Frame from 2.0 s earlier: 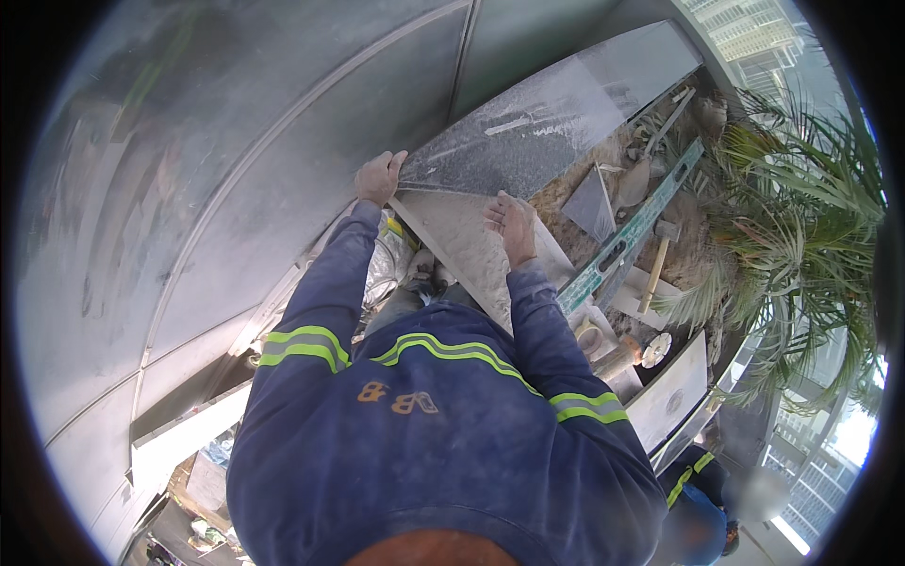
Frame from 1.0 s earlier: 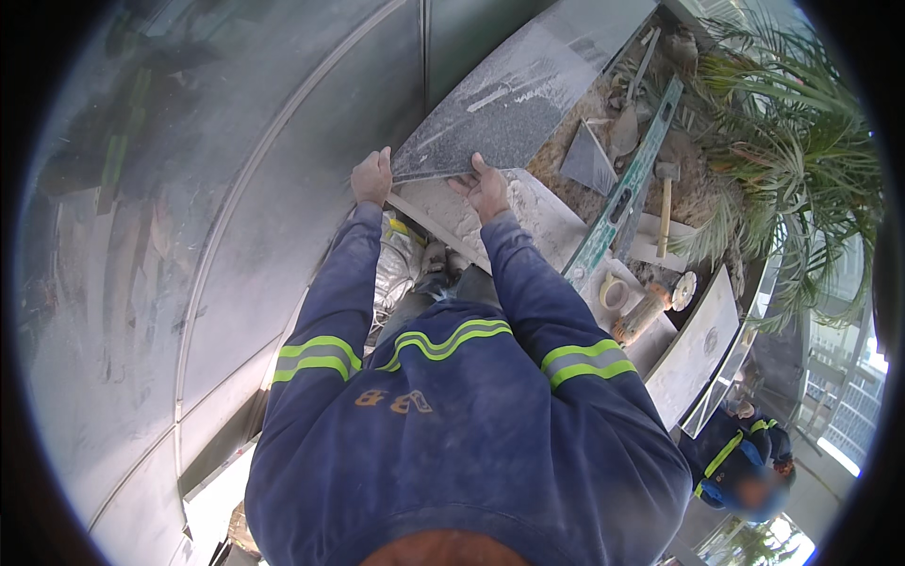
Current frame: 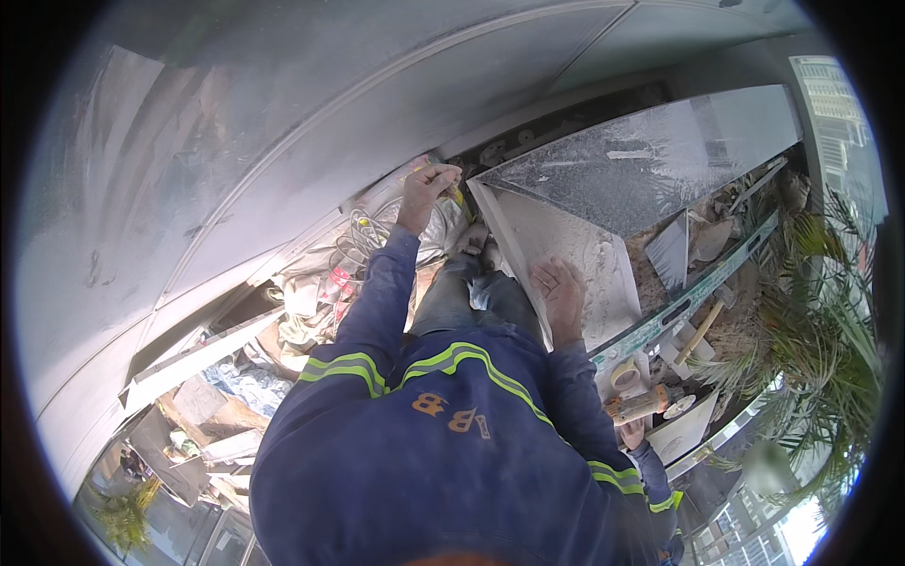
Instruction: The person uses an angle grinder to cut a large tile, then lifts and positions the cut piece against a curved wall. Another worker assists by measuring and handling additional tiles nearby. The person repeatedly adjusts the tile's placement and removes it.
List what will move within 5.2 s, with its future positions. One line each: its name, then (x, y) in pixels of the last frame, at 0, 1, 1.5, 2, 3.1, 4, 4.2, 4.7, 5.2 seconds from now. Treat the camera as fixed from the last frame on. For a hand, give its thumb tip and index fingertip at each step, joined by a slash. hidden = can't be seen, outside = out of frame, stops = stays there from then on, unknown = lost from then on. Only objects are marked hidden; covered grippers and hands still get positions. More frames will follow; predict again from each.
left hand: (451, 172)/(457, 172) (476, 206)/(471, 187) (475, 186)/(477, 184) (408, 198)/(411, 201) (534, 108)/(529, 96) (595, 94)/(581, 84) (595, 100)/(588, 88) stops
right hand: (559, 261)/(552, 256) (534, 282)/(540, 275) (535, 280)/(538, 273) (550, 290)/(549, 285) (588, 357)/(592, 358) (578, 344)/(580, 347) stops

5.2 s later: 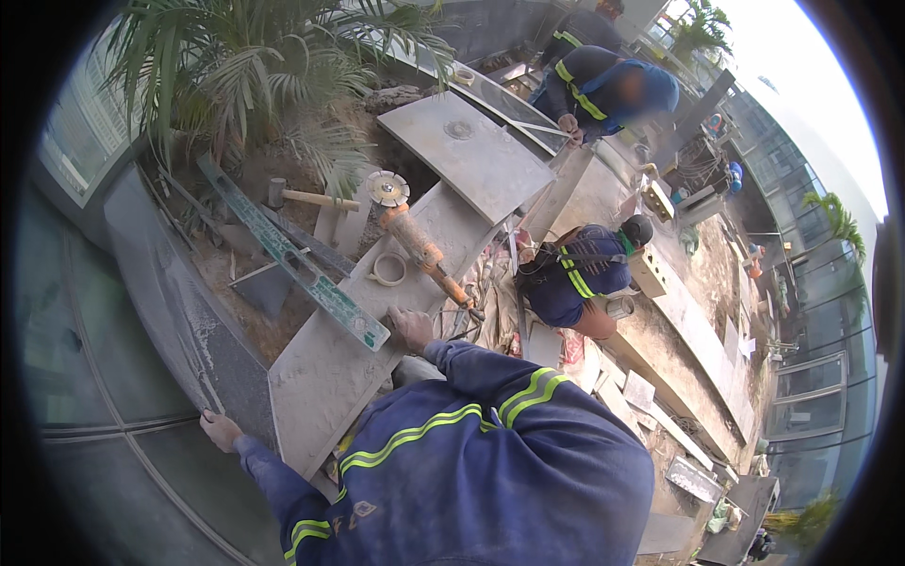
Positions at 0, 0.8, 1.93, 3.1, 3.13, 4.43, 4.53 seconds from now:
left hand: (204, 412)/(203, 414) (222, 436)/(230, 440) (238, 364)/(210, 355) (206, 299)/(187, 293) (211, 301)/(192, 294) (335, 419)/(306, 411) (331, 408)/(303, 402)

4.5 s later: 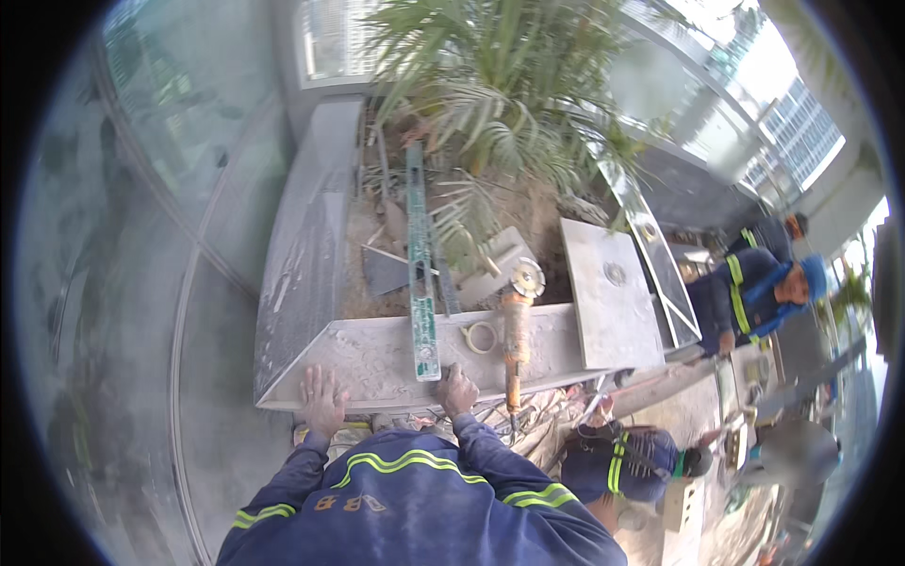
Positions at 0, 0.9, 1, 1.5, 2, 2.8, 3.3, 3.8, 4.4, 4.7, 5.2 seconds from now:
left hand: (346, 394)/(332, 371) (323, 385)/(313, 385) (328, 378)/(318, 377) (240, 347)/(244, 351) (234, 348)/(245, 354) (344, 450)/(349, 462) (354, 455)/(355, 466) (351, 470)/(351, 478) (333, 478)/(333, 482) (338, 485)/(340, 485) (346, 484)/(348, 482)
right hand: (444, 372)/(449, 371) (438, 372)/(442, 364) (438, 372)/(444, 368) (440, 373)/(449, 368) (435, 380)/(443, 369) (427, 373)/(434, 359) (424, 370)/(430, 359) (432, 368)/(437, 364) (438, 369)/(447, 362) (437, 368)/(443, 363) (443, 362)/(450, 358)

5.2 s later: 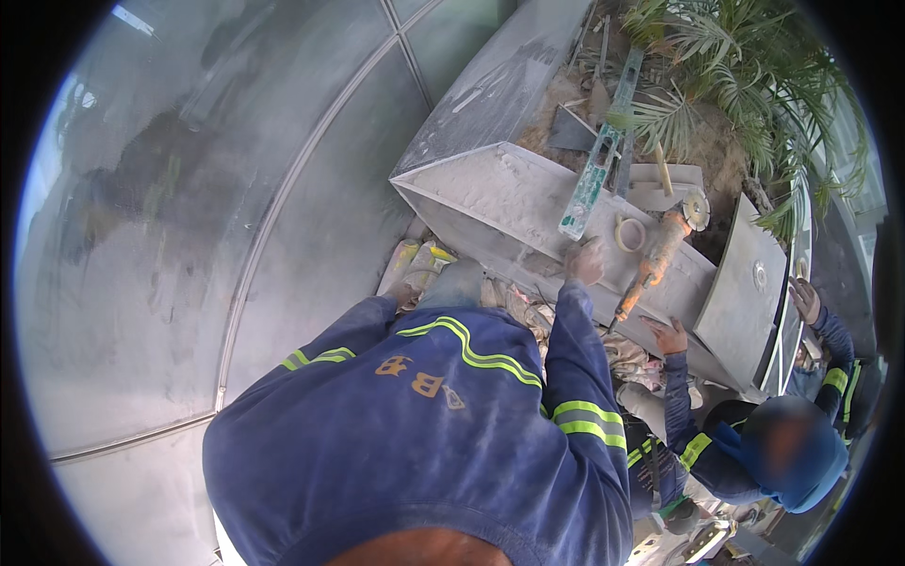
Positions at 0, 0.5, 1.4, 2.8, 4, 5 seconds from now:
left hand: (418, 300)/(420, 300) (403, 300)/(405, 301) (402, 291)/(404, 291) (365, 155)/(393, 171) (397, 159)/(395, 168) (394, 150)/(388, 143)
right hand: (581, 239)/(589, 241) (573, 238)/(581, 240) (566, 237)/(576, 238) (654, 192)/(644, 203) (572, 183)/(548, 197) (680, 301)/(654, 310)

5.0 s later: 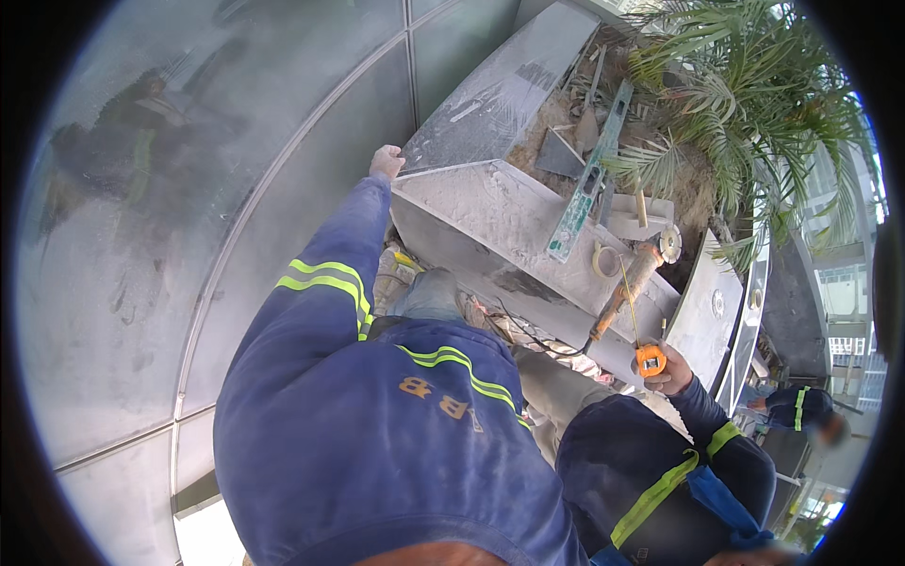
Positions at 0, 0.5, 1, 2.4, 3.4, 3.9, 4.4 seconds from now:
left hand: (405, 157)/(398, 149) (367, 277)/(364, 281) (359, 325)/(360, 325) (414, 300)/(419, 303) (408, 295)/(416, 298) (400, 297)/(408, 299) (383, 296)/(399, 301)
right hand: (662, 340)/(638, 346) (650, 373)/(627, 386) (637, 376)/(617, 382) (471, 234)/(476, 223) (471, 217)/(487, 216) (472, 217)/(489, 212) (469, 215)/(492, 208)

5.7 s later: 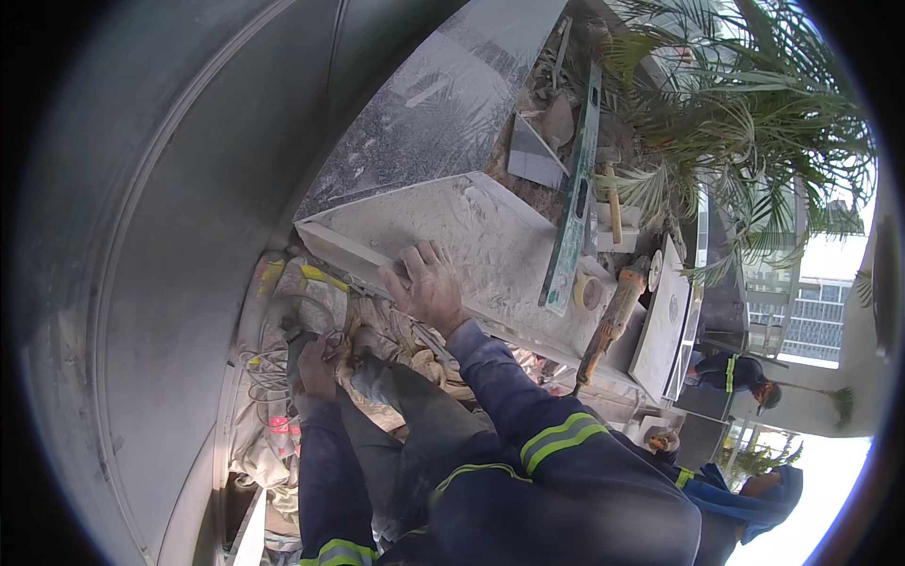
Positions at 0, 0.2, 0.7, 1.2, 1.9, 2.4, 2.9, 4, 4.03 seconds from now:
left hand: (317, 341)/(323, 342) (283, 339)/(291, 339) (260, 309)/(260, 313) (369, 222)/(346, 228) (393, 233)/(379, 235) (432, 242)/(423, 206) (442, 168)/(467, 130) (460, 48)/(449, 20) (453, 51)/(441, 23)
right hand: (389, 272)/(404, 262) (372, 272)/(389, 258) (347, 263)/(362, 246) (409, 271)/(415, 261) (449, 279)/(453, 280) (449, 278)/(453, 278) (460, 291)/(465, 292) (457, 315)/(461, 315) (458, 313)/(462, 312)

